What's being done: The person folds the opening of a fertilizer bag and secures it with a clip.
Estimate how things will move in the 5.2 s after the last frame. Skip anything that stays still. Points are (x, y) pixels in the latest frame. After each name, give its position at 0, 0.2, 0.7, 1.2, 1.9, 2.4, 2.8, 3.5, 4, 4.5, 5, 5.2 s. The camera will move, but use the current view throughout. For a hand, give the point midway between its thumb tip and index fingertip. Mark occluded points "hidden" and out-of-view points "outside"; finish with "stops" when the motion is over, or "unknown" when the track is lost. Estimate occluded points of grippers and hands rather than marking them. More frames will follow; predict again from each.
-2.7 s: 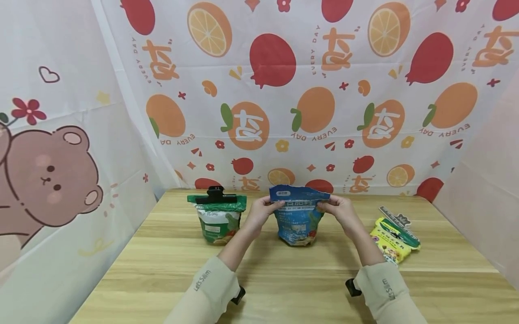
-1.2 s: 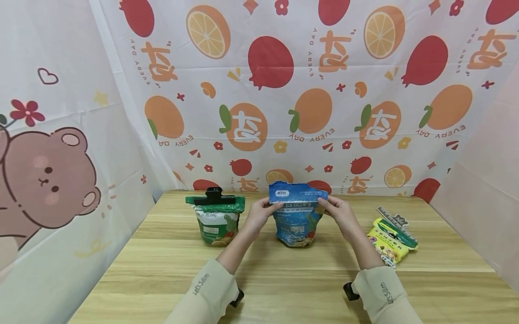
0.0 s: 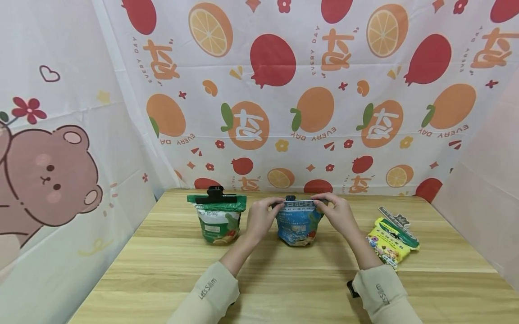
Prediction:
left hand: (271, 203) (272, 203) (272, 203) (278, 202) (278, 203) (272, 203) (271, 203) (270, 202) (282, 202) (282, 203) (275, 202) (270, 203)
right hand: (300, 200) (300, 200) (301, 201) (296, 202) (293, 201) (301, 201) (303, 200) (305, 199) (289, 202) (285, 203) (292, 201) (298, 200)

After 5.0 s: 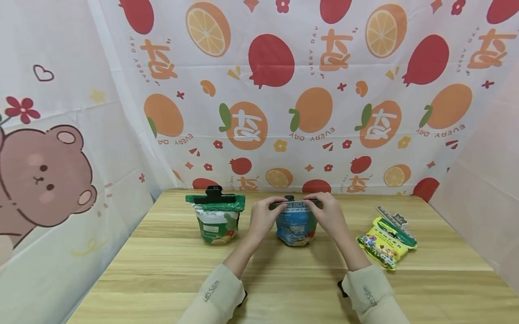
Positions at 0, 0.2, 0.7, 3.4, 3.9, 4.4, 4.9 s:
black bag clip: (289, 198) (289, 198) (289, 198) (289, 198) (291, 202) (321, 216) (323, 219)
left hand: (274, 202) (269, 203) (266, 203) (266, 218) (264, 218) (265, 208) (264, 200)
right hand: (291, 201) (297, 200) (302, 199) (288, 208) (281, 210) (306, 213) (311, 214)

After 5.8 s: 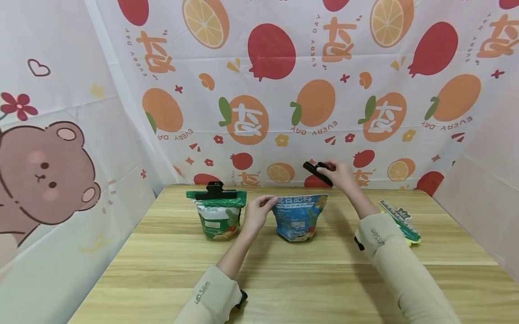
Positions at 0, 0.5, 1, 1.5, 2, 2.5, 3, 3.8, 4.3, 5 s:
black bag clip: (319, 172) (306, 177) (301, 185) (299, 192) (298, 197) (299, 198) (300, 198) (297, 195) stops
left hand: (264, 198) (262, 199) (262, 200) (262, 200) (262, 200) (262, 200) (263, 205) (265, 207) (263, 207) (286, 239)
right hand: (307, 167) (293, 172) (288, 181) (285, 187) (283, 192) (283, 195) (301, 199) (297, 212) (296, 212) (324, 205)

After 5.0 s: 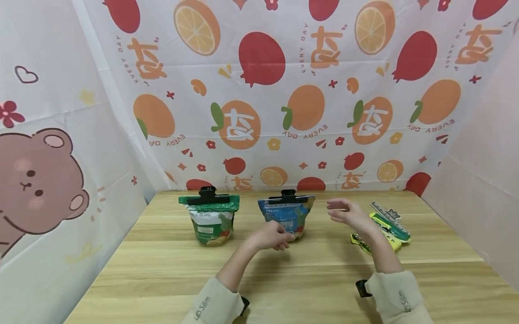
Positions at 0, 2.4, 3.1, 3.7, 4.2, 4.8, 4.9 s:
yellow and green fertilizer bag: (388, 234) (370, 236) (362, 224) (361, 215) (362, 217) stops
left hand: (279, 241) (344, 243) (339, 231) (335, 218) (333, 208) stops

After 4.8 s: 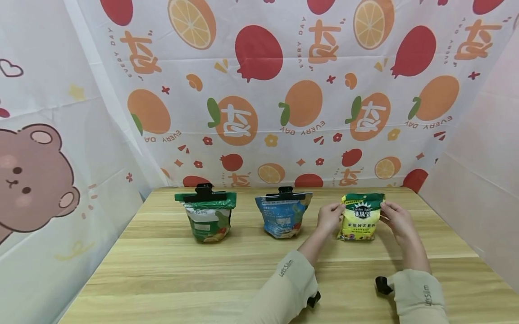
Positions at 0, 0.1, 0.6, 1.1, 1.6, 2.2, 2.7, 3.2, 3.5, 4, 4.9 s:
right hand: (368, 204) (368, 204) (367, 203) (363, 204) (360, 206) (361, 204) (360, 199) (351, 207) (351, 206) (347, 205) (344, 206)

